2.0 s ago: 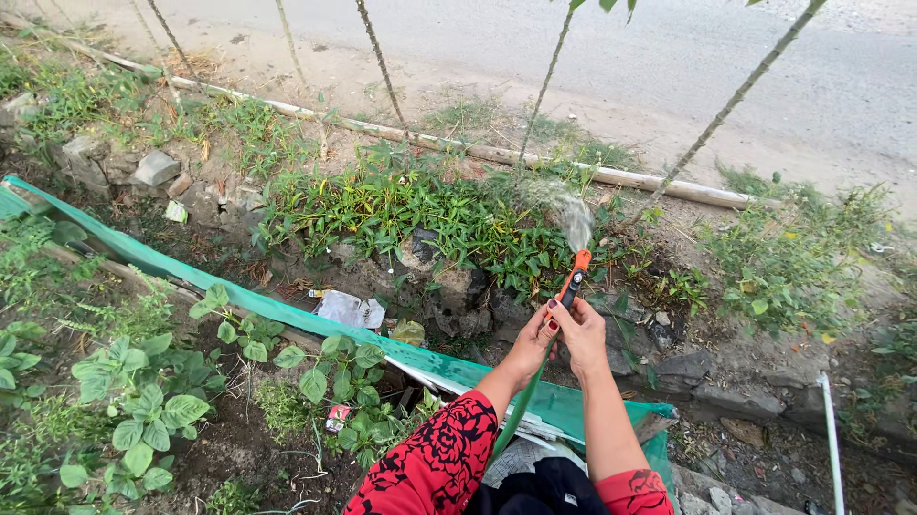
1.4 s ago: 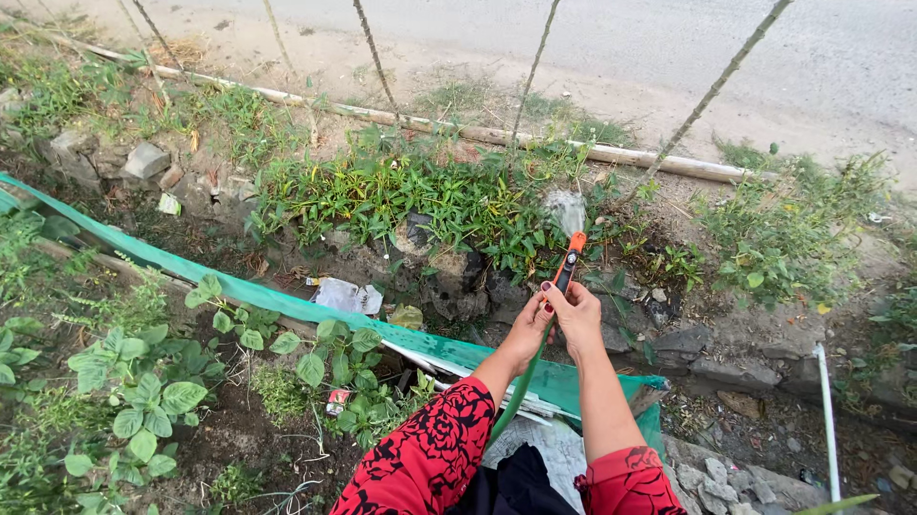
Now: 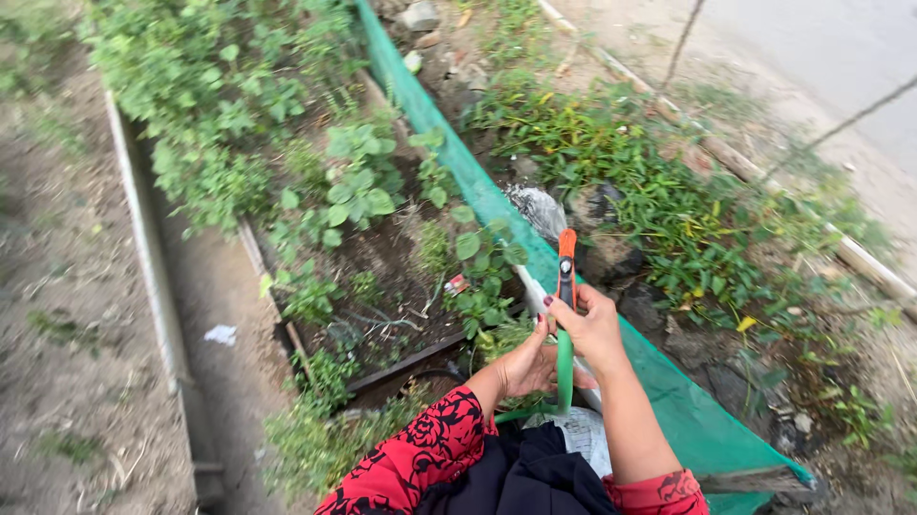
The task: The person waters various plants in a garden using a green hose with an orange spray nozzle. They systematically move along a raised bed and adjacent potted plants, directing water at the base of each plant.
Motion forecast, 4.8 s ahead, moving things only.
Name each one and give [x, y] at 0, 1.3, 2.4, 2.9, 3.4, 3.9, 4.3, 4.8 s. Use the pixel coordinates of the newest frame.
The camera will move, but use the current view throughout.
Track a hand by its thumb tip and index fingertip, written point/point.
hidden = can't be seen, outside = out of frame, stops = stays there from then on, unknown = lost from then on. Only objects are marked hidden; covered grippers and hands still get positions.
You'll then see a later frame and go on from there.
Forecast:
green hose with orange spray nozzle: [566, 272] [473, 247] [410, 346] [444, 366] [475, 380] [453, 376] [430, 374] outside
left hand: [538, 316]/[592, 356] [413, 375]/[420, 401] [337, 452]/[344, 485] [415, 421]/[439, 432] [456, 431]/[477, 451] [431, 418]/[447, 440] [407, 418]/[421, 443] outside
right hand: [550, 300]/[555, 301] [457, 255]/[460, 257] [376, 367]/[384, 365] [415, 401]/[423, 395] [446, 418]/[457, 414] [417, 409]/[428, 406] [397, 408]/[412, 396] outside

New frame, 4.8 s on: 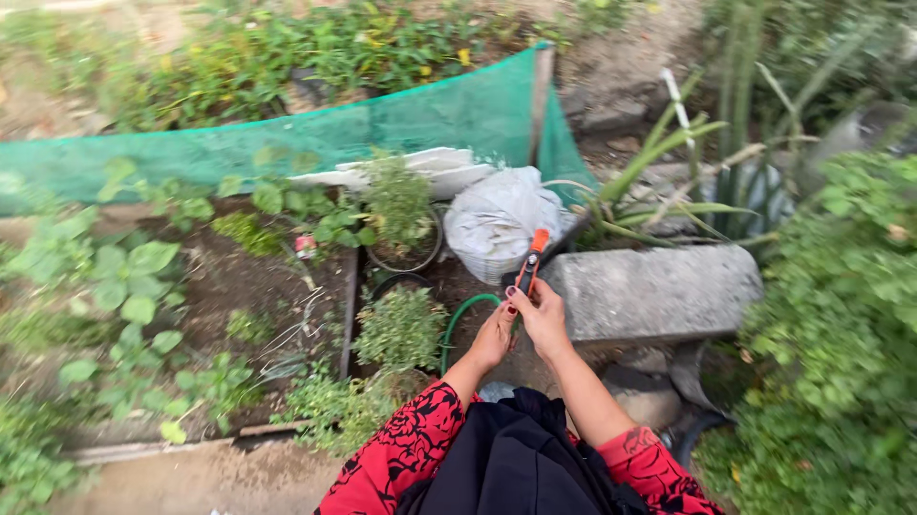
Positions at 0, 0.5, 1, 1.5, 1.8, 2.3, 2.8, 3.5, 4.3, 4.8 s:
green hose with orange spray nozzle: [529, 267] [617, 288] [634, 286] [623, 267] [614, 259] [614, 265] [615, 265] [611, 264] [608, 254] [675, 212]
left hand: [513, 307]/[519, 308] [596, 329]/[589, 337] [616, 326]/[607, 330] [600, 303]/[596, 310] [590, 294]/[585, 306] [589, 298]/[589, 306] [588, 300]/[588, 306] [588, 297]/[587, 307] [594, 288]/[590, 295] [633, 229]/[637, 237]
right hand: [513, 293]/[516, 284] [602, 314]/[598, 313] [620, 308]/[614, 306] [606, 286]/[600, 287] [595, 279]/[590, 282] [594, 283]/[589, 287] [594, 281]/[591, 283] [592, 281]/[589, 283] [595, 272]/[593, 269] [647, 215]/[647, 219]

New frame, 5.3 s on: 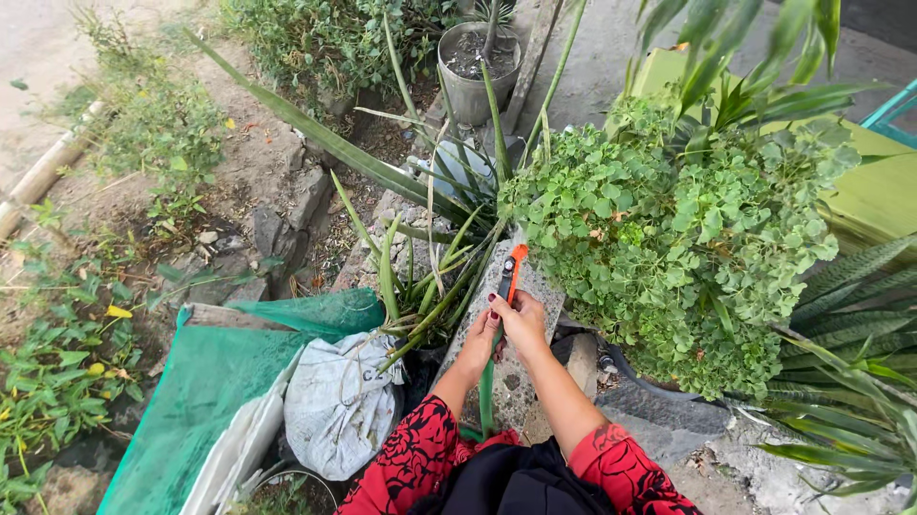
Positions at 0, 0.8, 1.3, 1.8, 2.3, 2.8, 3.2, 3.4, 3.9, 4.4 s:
green hose with orange spray nozzle: [510, 273] [509, 267] [513, 267] [512, 265] [510, 263] [516, 263] [510, 261] [506, 260] [504, 260] [415, 337]
left hand: [495, 313]/[505, 313] [497, 305]/[508, 311] [500, 304]/[509, 313] [499, 300]/[512, 308] [498, 299]/[511, 304] [503, 297]/[517, 308] [498, 295]/[512, 305] [496, 296]/[510, 305] [495, 296]/[507, 306] [447, 373]/[439, 352]
right hand: [493, 296]/[496, 298] [494, 290]/[498, 294] [497, 290]/[501, 293] [495, 288]/[500, 289] [493, 285]/[499, 286] [499, 286]/[505, 289] [494, 284]/[499, 286] [491, 284]/[496, 284] [491, 283]/[496, 286] [430, 363]/[419, 360]

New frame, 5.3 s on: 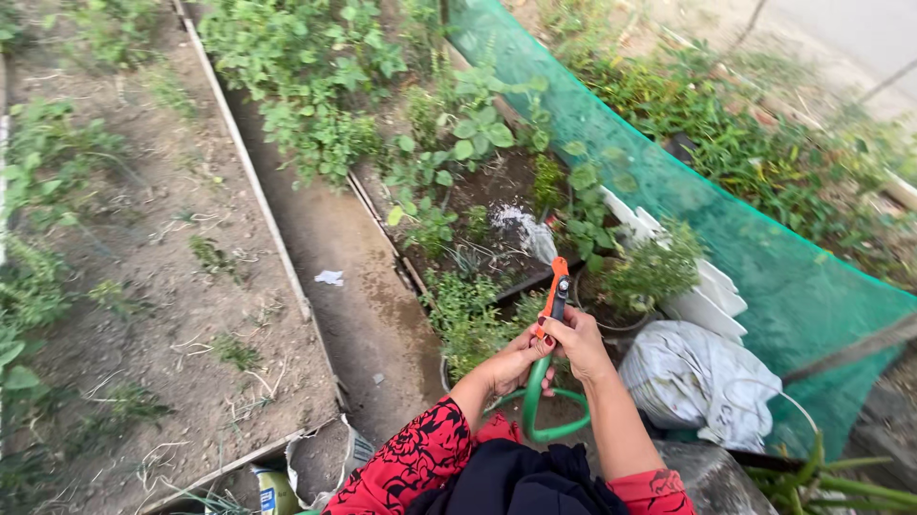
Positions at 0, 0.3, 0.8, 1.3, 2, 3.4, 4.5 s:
green hose with orange spray nozzle: [557, 295] [470, 277] [461, 212] [426, 229] [421, 295] [489, 287] [434, 316]
left hand: [551, 343]/[555, 333] [459, 336]/[484, 342] [397, 370]/[418, 390] [329, 359]/[318, 392] [399, 357]/[411, 357] [477, 332]/[483, 308] [436, 357]/[436, 340]
right hand: [546, 321]/[542, 318] [461, 307]/[461, 305] [451, 232]/[450, 230] [422, 238]/[420, 242] [407, 321]/[409, 311] [467, 314]/[470, 307] [423, 341]/[423, 343]

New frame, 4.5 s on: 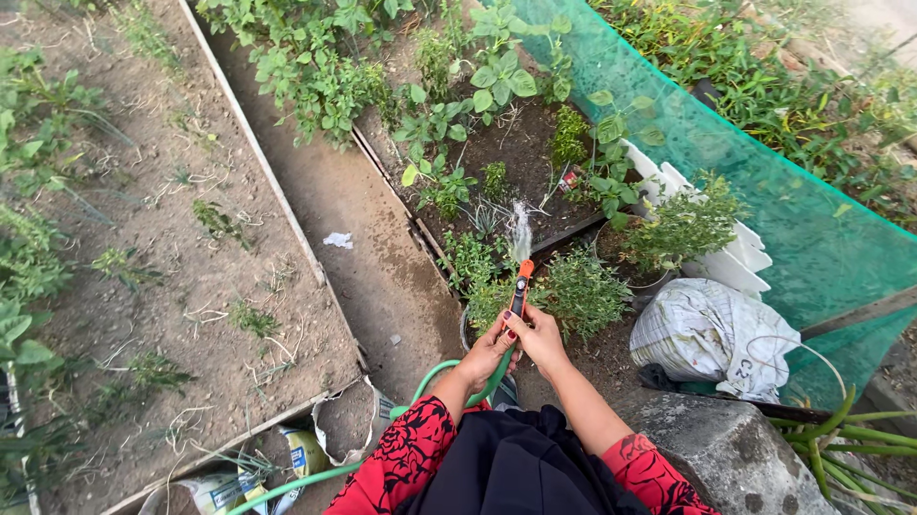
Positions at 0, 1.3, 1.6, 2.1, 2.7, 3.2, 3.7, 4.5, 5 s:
green hose with orange spray nozzle: [520, 289] [482, 288] [477, 281] [470, 263] [479, 241] [492, 233] [522, 227] [601, 219] [620, 231]
left hand: [514, 331]/[512, 312] [487, 333]/[485, 314] [482, 329]/[479, 309] [481, 310]/[478, 291] [489, 288]/[487, 271] [497, 282]/[497, 263] [519, 276]/[523, 256] [585, 263]/[594, 247] [595, 269]/[608, 257]
right hand: [509, 314]/[506, 316] [477, 319]/[475, 315] [472, 315]/[471, 312] [467, 294]/[467, 294] [474, 272]/[474, 273] [482, 265]/[482, 262] [508, 255]/[510, 253] [580, 244]/[582, 238] [595, 250]/[597, 248]

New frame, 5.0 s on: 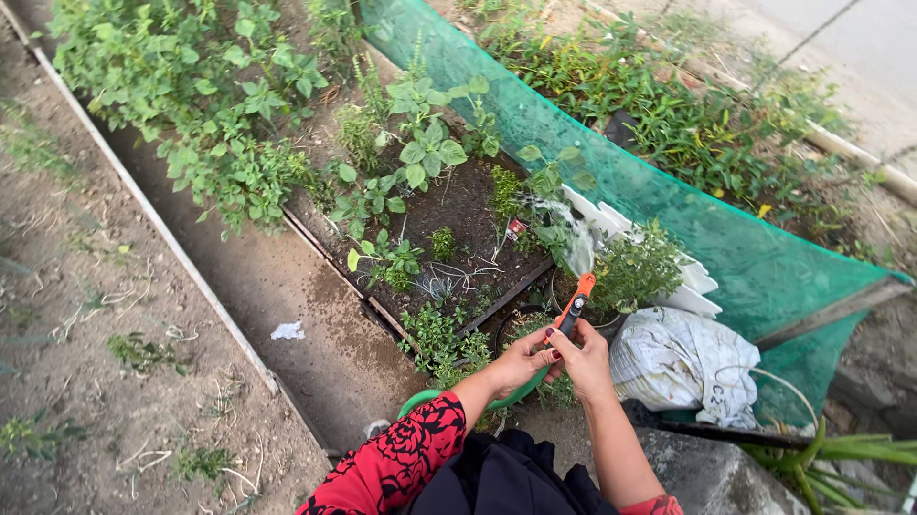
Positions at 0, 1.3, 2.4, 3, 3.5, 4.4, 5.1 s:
green hose with orange spray nozzle: [575, 306] [469, 255] [449, 223] [440, 223] [400, 242] [356, 264] [342, 255]
left hand: [558, 351]/[568, 332] [480, 296]/[479, 276] [459, 256]/[458, 252] [451, 254]/[447, 251] [420, 267]/[417, 268] [386, 281]/[385, 280] [369, 273]/[370, 274]
right hand: [554, 332]/[556, 327] [449, 290]/[469, 267] [432, 254]/[450, 238] [439, 251]/[457, 238] [415, 251]/[429, 237] [363, 278]/[371, 267] [342, 279]/[344, 267]

